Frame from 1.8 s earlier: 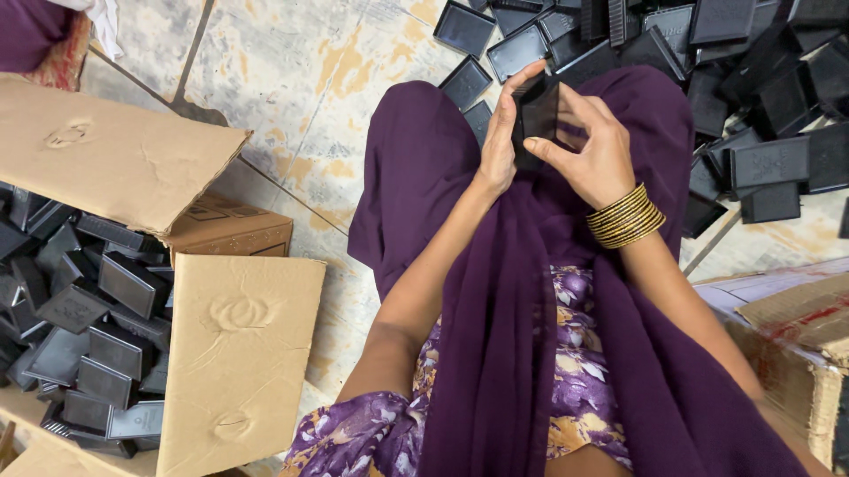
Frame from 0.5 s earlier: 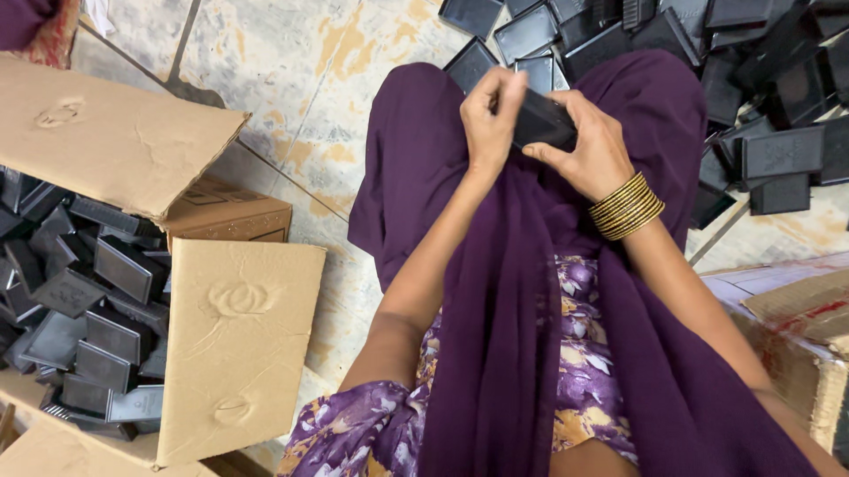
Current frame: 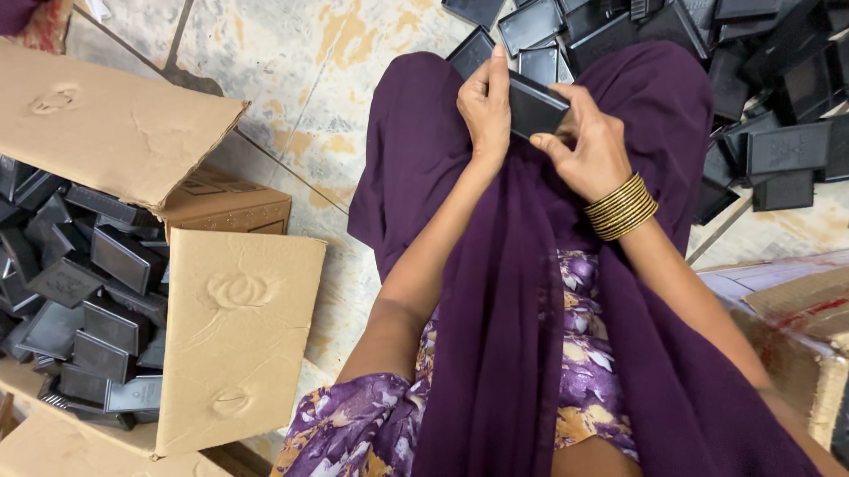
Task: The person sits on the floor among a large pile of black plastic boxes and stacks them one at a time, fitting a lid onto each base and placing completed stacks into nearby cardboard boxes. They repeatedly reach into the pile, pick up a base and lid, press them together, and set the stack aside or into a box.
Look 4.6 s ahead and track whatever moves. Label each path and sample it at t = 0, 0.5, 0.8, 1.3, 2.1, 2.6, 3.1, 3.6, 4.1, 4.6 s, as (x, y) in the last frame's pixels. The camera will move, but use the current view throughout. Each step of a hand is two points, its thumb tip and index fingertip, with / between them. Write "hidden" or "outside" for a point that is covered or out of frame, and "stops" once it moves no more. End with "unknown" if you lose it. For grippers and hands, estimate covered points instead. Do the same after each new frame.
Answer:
black plastic box with lid: (535, 106) (539, 119) (151, 189) (94, 356) stops
black plastic box base: (531, 25) (531, 25) (531, 25) (531, 25) (467, 36) (494, 84) (515, 93) (518, 92) (530, 113) (180, 173)
black plastic box lid: hidden hidden hidden hidden outside (649, 95) (541, 80) (528, 88) (534, 102) (177, 160)
left hand: (497, 53)/(504, 81) (536, 88)/(518, 95) (172, 196)/(168, 194) (309, 100)/(295, 77) (476, 35)/(466, 9) (462, 66)/(491, 38) (499, 73)/(517, 46) (502, 76)/(520, 46) (505, 77)/(496, 95) (153, 220)/(168, 178)
right hand: (535, 139)/(552, 91) (558, 117)/(563, 115) (577, 115)/(576, 106) (569, 47)/(552, 27) outside (653, 103)/(689, 93) (541, 105)/(568, 47) (513, 130)/(541, 52) (538, 131)/(549, 104) (553, 84)/(556, 61)

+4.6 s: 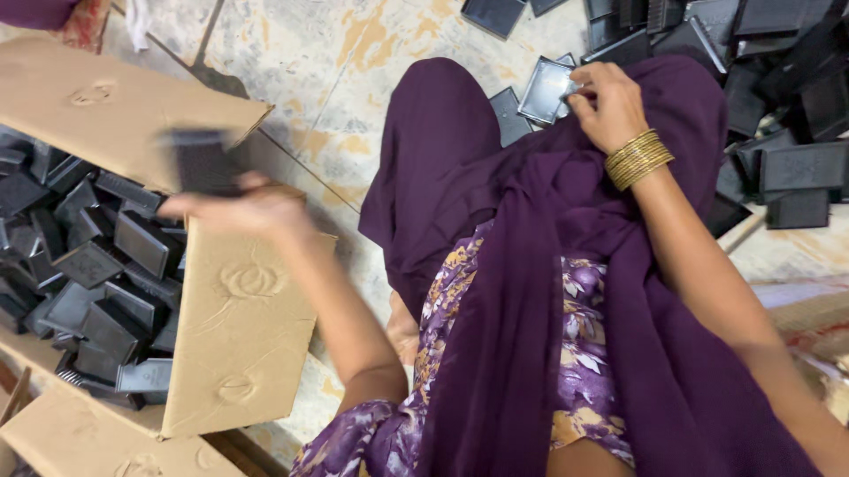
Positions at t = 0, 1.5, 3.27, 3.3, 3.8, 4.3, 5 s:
black plastic box base: (547, 90) (544, 97) (82, 273) (72, 283) hidden hidden hidden
black plastic box lid: hidden (587, 65) (76, 277) (65, 288) hidden hidden hidden
left hand: (173, 208)/(190, 169) (523, 105)/(527, 58) (88, 302)/(97, 283) (79, 311)/(89, 293) outside outside (578, 75)/(582, 80)
right hand: (568, 94)/(572, 72) (581, 118)/(611, 52) (609, 116)/(613, 103) (610, 116)/(613, 105) (607, 87)/(607, 84) (602, 88)/(601, 86) (643, 74)/(654, 64)

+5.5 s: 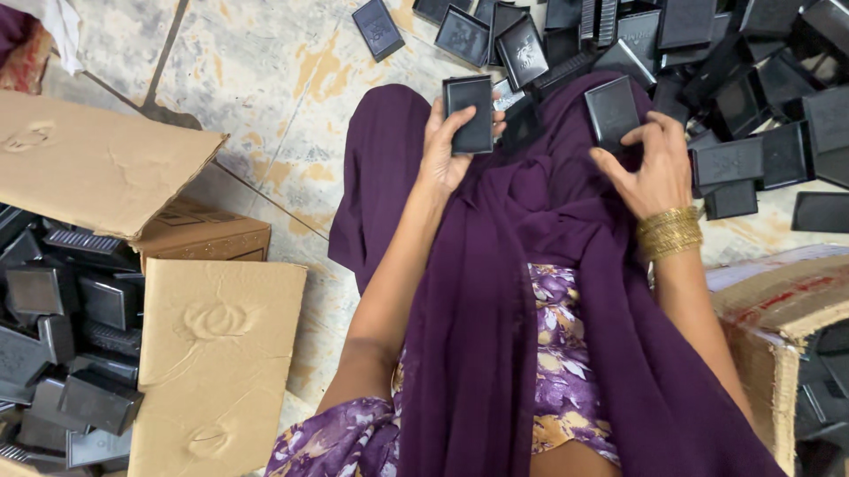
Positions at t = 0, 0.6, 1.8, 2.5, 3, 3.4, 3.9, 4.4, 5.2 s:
black plastic box base: (468, 114) (487, 120) (488, 145) hidden hidden hidden hidden hidden hidden
black plastic box lid: (613, 114) (505, 109) (491, 134) hidden hidden hidden hidden hidden hidden
black plastic box base: (459, 102) (459, 102) (459, 102) (459, 102) (452, 99) (490, 78) (426, 32) (427, 110) (470, 101)
black plastic box lid: hidden hidden hidden hidden hidden hidden hidden (559, 63) (582, 125)
black plastic box lid: hidden hidden hidden hidden hidden hidden hidden (450, 53) (523, 159)
left hand: (470, 108)/(468, 88) (472, 96)/(488, 70) (469, 119)/(463, 122) (134, 259)/(128, 241) (503, 88)/(474, 71) (490, 89)/(484, 85) (427, 60)/(435, 12) (392, 102)/(425, 79) (456, 93)/(458, 65)
right hand: (600, 155)/(633, 143) (498, 141)/(523, 87) (503, 159)/(512, 135) (494, 122)/(509, 97) (497, 34)/(488, 20) unknown

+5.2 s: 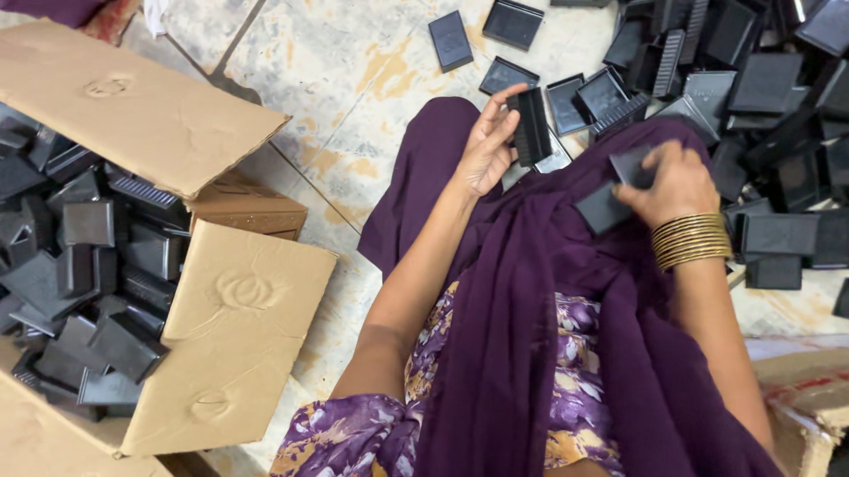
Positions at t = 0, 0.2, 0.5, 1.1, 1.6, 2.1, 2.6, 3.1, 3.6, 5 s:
black plastic box base: (529, 126) (541, 131) (538, 142) (544, 144) (529, 160) (431, 154) hidden hidden hidden hidden
black plastic box lid: (634, 168) (612, 115) (558, 133) (550, 139) (532, 149) (432, 147) hidden hidden hidden hidden
black plastic box lid: (604, 208) (604, 208) (604, 208) (604, 208) (604, 208) (604, 208) (613, 204) (626, 190) stops
black plastic box lid: hidden hidden hidden hidden hidden hidden hidden hidden outside (555, 129)
left hand: (517, 116)/(523, 88) (527, 119)/(536, 90) (536, 129)/(546, 97) (535, 124)/(545, 122) (517, 121)/(513, 139) (413, 159)/(397, 155) (111, 204)/(86, 213) (591, 171)/(585, 142) (489, 103)/(515, 101) (518, 96)/(553, 84)
right hand: (616, 188)/(658, 156) (590, 149)/(638, 93) (539, 155)/(574, 94) (541, 177)/(574, 101) (540, 168)/(553, 151) (548, 190)/(562, 158) (594, 224)/(611, 180) (594, 55)/outside outside (546, 143)/(570, 119)

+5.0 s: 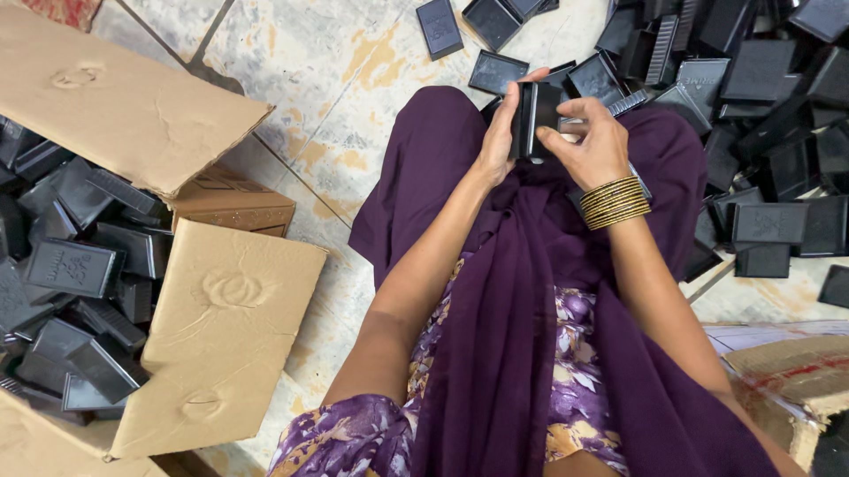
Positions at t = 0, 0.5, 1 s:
left hand: (509, 85)/(545, 72) (513, 86)/(546, 71) (492, 86)/(527, 65)
right hand: (538, 133)/(562, 108) (534, 137)/(565, 89) (515, 152)/(555, 89)

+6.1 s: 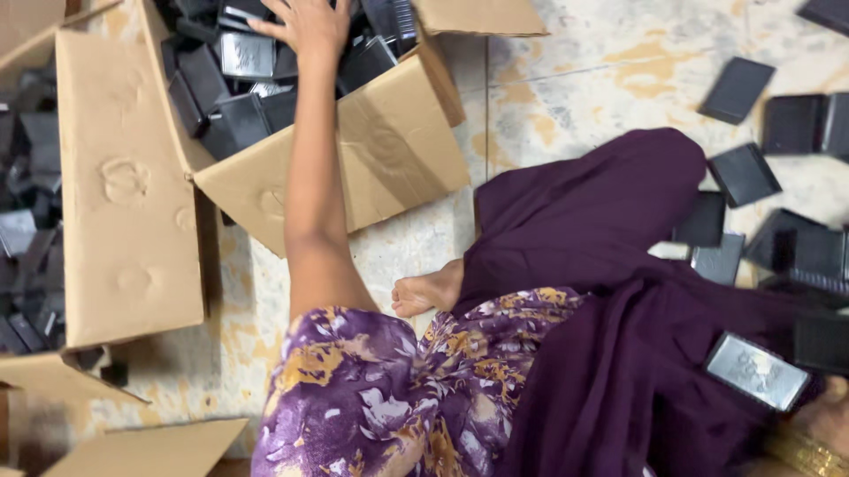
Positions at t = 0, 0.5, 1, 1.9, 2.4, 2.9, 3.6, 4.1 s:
black plastic box lid: (820, 342) (721, 296) (713, 316) (781, 402) (747, 396) (741, 387) (760, 359) (755, 327)
black plastic box base: hidden hidden hidden (733, 373) (706, 377) (709, 368) (733, 344) (724, 320)
right hand: outside/(839, 369) (753, 319)/(757, 317) (751, 342)/(766, 335) (767, 402)/(817, 403) (754, 407)/(792, 410) (753, 403)/(762, 411) (756, 364)/(773, 369) (727, 333)/(792, 329)

